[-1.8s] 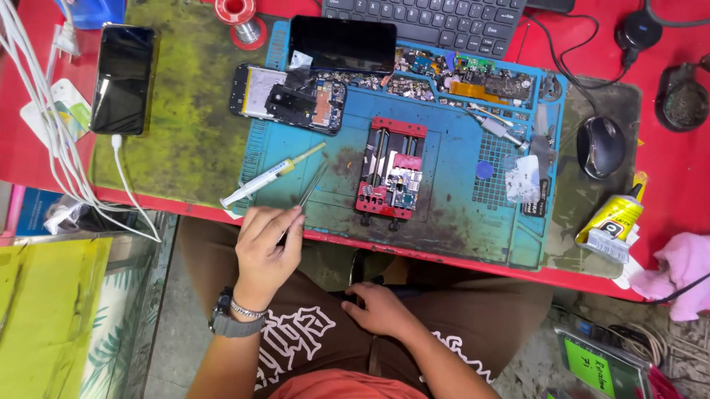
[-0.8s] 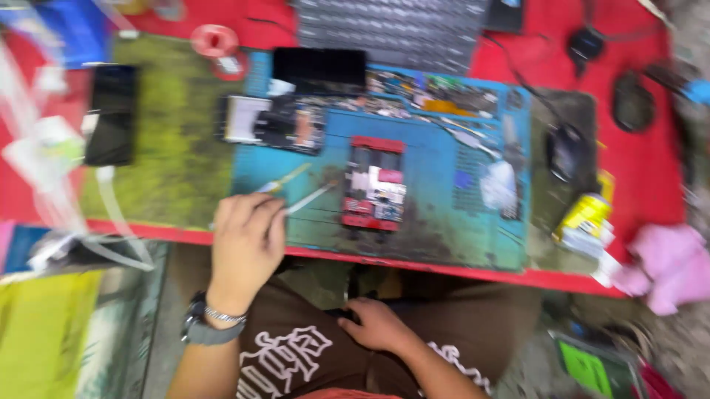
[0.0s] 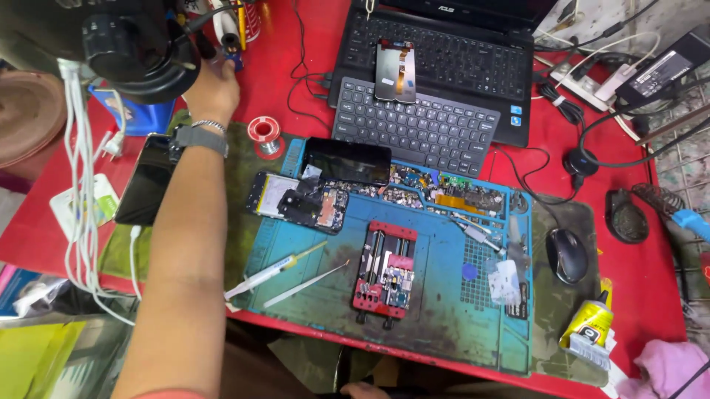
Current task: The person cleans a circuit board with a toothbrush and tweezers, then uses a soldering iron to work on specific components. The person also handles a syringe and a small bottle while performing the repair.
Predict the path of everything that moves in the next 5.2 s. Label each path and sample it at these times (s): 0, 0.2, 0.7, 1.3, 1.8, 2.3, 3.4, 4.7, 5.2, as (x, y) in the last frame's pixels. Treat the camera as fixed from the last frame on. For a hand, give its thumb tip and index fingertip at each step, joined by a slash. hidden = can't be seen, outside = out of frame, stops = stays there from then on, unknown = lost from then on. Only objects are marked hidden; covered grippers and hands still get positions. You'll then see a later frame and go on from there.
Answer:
white and purple toothbrush: hidden hidden hidden outside (256, 273) (216, 285) (213, 279) (416, 328) (408, 322)
left hand: (229, 59)/(224, 56) (227, 68)/(221, 54) (245, 22)/(238, 9) (226, 126)/(213, 106) (219, 245)/(182, 217) (213, 246)/(175, 219) (207, 246)/(172, 219) (220, 240)/(188, 225) (222, 241)/(188, 226)
right hand: (340, 396)/(345, 384) (397, 381)/(398, 372) (280, 7)/outside outside (242, 240)/(227, 231) (205, 260)/(185, 255) (204, 257)/(185, 257) (419, 347)/(419, 329) (411, 341)/(409, 322)

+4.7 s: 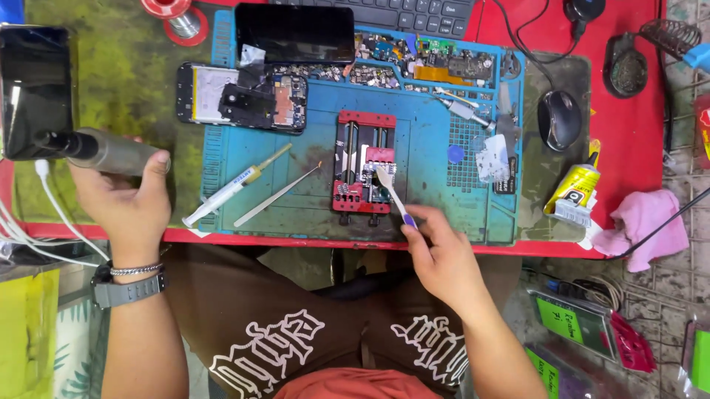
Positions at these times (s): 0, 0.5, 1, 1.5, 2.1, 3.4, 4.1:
white and purple toothbrush: (403, 213) (395, 208) (394, 218) (396, 234) (405, 222) (403, 225) (415, 224)
right hand: (407, 230)/(407, 213) (400, 227)/(396, 208) (398, 235)/(395, 217) (401, 251)/(398, 234) (411, 238)/(406, 225) (413, 248)/(406, 242) (424, 246)/(416, 239)

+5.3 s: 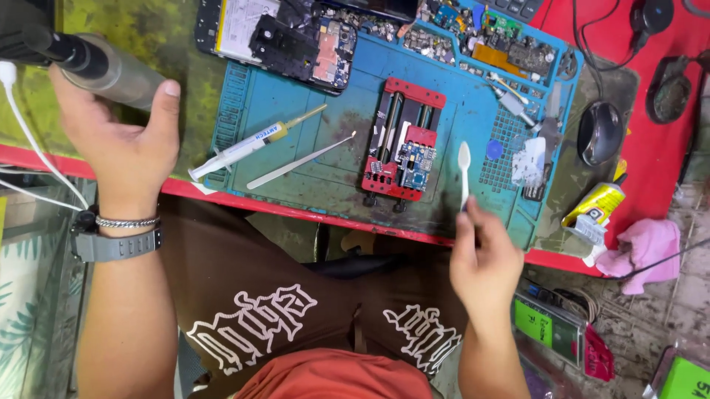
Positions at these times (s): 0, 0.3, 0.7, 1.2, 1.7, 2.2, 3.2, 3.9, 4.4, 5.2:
metal tweezers: (301, 162) (301, 162) (301, 162) (301, 162) (301, 162) (301, 162) (458, 243) (428, 214) (430, 213) (431, 205)
white and purple toothbrush: (465, 199) (424, 217) (453, 205) (426, 224) (433, 204) (485, 172) stops
left hand: (168, 80)/(107, 51) (165, 75)/(107, 54) (166, 77)/(106, 58) (166, 79)/(113, 65) (165, 74)/(105, 55) (166, 78)/(111, 55) (161, 80)/(99, 46) stops
right hand: (465, 220)/(469, 204) (428, 240)/(427, 231) (457, 225)/(449, 227) (430, 245)/(428, 241) (437, 220)/(431, 215) (369, 197)/(345, 163) (464, 262)/(469, 254) (438, 236)/(431, 218) (437, 229)/(431, 220) (442, 222)/(433, 219)

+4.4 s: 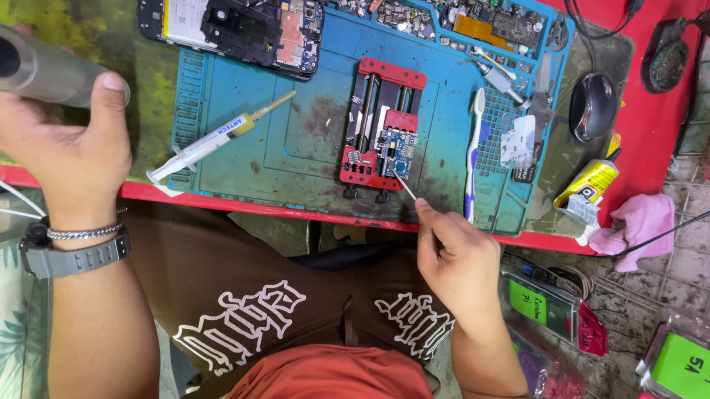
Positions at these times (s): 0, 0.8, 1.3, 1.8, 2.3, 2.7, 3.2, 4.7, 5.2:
metal tweezers: (416, 201) (417, 192) (419, 195) (418, 200) (419, 197) (429, 177) stops
left hand: (107, 74)/(35, 36) (106, 73)/(28, 34) (98, 71)/(50, 61) (106, 71)/(20, 31) (109, 76)/(25, 37) (105, 73)/(23, 33) (106, 72)/(39, 41) (109, 68)/(58, 64) (106, 70)/(58, 68)
right hand: (425, 217)/(417, 208) (429, 210)/(419, 207) (431, 210)/(422, 209) (423, 212)/(419, 213) (424, 209)/(420, 213) (455, 192)/(431, 184) stops

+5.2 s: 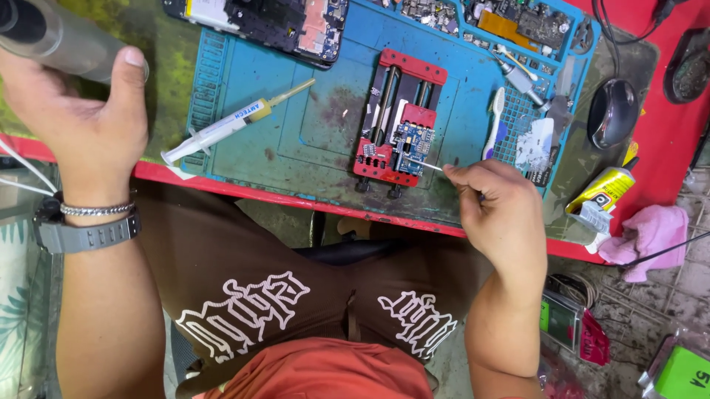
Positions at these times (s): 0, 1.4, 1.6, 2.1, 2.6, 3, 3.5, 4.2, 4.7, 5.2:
metal tweezers: (443, 170) (445, 174) (446, 174) (445, 176) (438, 173) (438, 185) (423, 192) (428, 191) stops
left hand: (128, 46)/(80, 41) (126, 49)/(50, 3) (127, 50)/(45, 3) (129, 49)/(55, 4) (127, 48)/(83, 35) (128, 48)/(73, 17) (123, 52)/(78, 29) (125, 49)/(81, 27) (129, 47)/(87, 28) (126, 49)/(58, 11)
right hand: (472, 186)/(445, 176) (477, 192)/(450, 181) (475, 194)/(450, 181) (476, 194)/(450, 185) (458, 185)/(442, 182) (448, 199)/(444, 201) (429, 205)/(430, 226) (438, 201)/(437, 221) (436, 201)/(433, 213) (436, 199)/(440, 220)

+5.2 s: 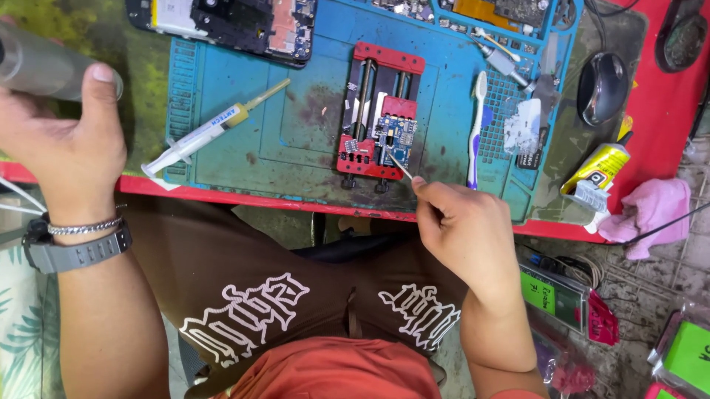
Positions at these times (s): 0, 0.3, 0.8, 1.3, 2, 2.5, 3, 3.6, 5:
metal tweezers: (413, 178) (415, 181) (417, 183) (414, 179) (414, 184) (415, 183) (417, 183) (424, 173) (419, 162)
left hand: (97, 64)/(23, 33) (96, 63)/(14, 31) (98, 68)/(13, 33) (92, 69)/(8, 32) (97, 67)/(16, 32) (92, 67)/(7, 30) (97, 68)/(20, 33) (97, 65)/(16, 29) (99, 64)/(13, 25)
right hand: (422, 190)/(428, 211) (426, 193)/(432, 217) (429, 195)/(428, 212) (425, 191)/(426, 206) (426, 197)/(422, 208) (427, 197)/(424, 208) (426, 196)/(425, 211) (446, 190)/(428, 186) (449, 175)/(422, 161)

